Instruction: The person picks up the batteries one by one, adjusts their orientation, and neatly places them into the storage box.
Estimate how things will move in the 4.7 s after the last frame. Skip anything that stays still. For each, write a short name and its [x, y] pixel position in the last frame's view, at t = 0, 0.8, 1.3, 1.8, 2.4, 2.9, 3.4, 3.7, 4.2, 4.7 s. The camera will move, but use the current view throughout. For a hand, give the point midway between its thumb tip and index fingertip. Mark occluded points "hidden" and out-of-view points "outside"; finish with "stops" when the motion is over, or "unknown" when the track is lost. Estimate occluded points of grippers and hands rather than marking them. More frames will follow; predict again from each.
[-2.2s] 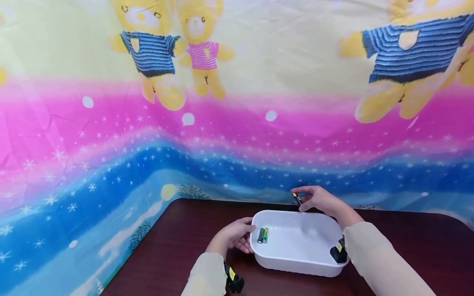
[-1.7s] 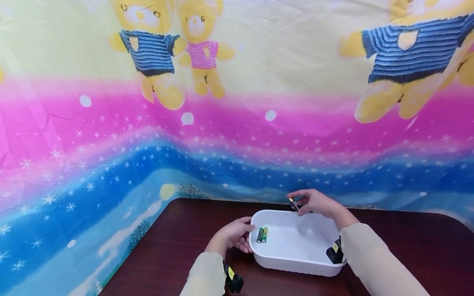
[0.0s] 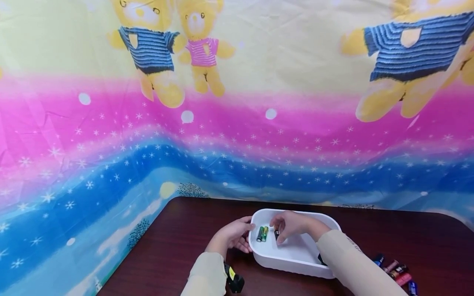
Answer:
dark blue battery: [378, 261] [378, 261] [378, 261] [378, 261] [378, 261] [378, 261] [378, 261] [378, 261] [378, 261] [370, 250]
right hand: [276, 236] [267, 233] [267, 233] [274, 224] [304, 210] [329, 210] [347, 220] [360, 239] [378, 261] [369, 253]

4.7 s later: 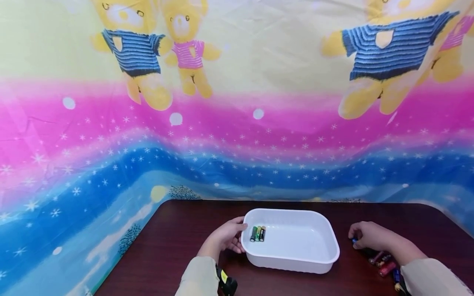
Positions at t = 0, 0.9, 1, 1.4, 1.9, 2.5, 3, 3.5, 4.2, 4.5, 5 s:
dark blue battery: [355, 242] [350, 241] [348, 239] [348, 239] [350, 225] [346, 208] [336, 199] [324, 195] [310, 191] [304, 190] [300, 190]
right hand: [356, 245] [355, 246] [353, 245] [352, 244] [353, 229] [345, 208] [337, 200] [325, 194] [311, 190] [305, 189] [301, 190]

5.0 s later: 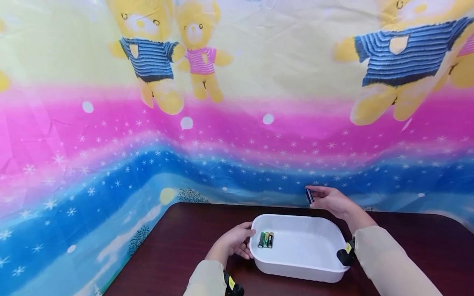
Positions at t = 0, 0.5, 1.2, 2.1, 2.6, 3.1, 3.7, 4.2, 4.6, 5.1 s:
dark blue battery: [310, 196] [306, 198] [295, 215] [288, 232] [280, 238] [277, 239] stops
right hand: [311, 196] [307, 198] [297, 215] [291, 233] [284, 240] [279, 241] [279, 242] [279, 241] [278, 239] [281, 238]

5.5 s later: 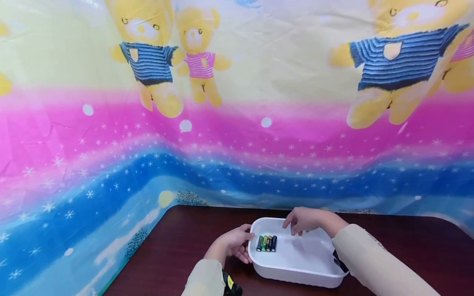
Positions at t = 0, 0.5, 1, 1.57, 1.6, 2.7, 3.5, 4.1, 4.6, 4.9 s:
slim red battery: [389, 269] [389, 269] [389, 269] [389, 269] [386, 272] [369, 253] [363, 244] [357, 228] [354, 223] [352, 223]
right hand: [290, 232] [323, 229] [377, 256] [389, 269] [389, 269] [373, 260] [369, 249] [355, 231] [354, 224] [352, 224]

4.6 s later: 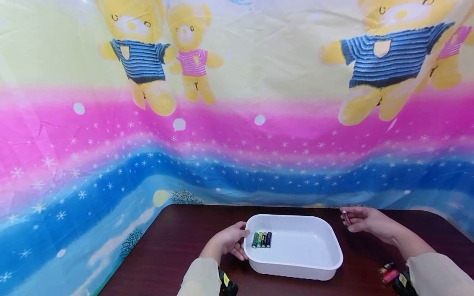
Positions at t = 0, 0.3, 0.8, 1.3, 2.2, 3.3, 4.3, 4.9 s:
slim red battery: [347, 218] [344, 218] [339, 213] [336, 211] [328, 208] [312, 200] [302, 199] [295, 203]
right hand: [347, 219] [345, 219] [339, 215] [336, 214] [328, 210] [312, 202] [302, 199] [295, 203]

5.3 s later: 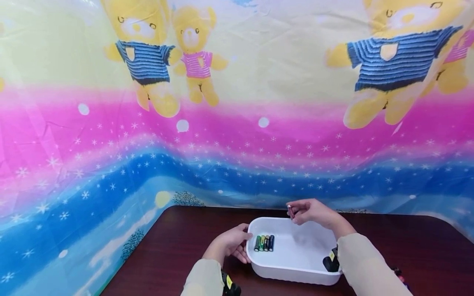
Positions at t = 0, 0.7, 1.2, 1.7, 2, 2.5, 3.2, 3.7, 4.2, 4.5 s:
slim red battery: [291, 212] [286, 231] [283, 240] [280, 243] stops
right hand: [294, 213] [290, 235] [285, 242] [283, 244] [282, 246] [281, 244] [281, 243] [289, 228] [320, 221] [335, 222]

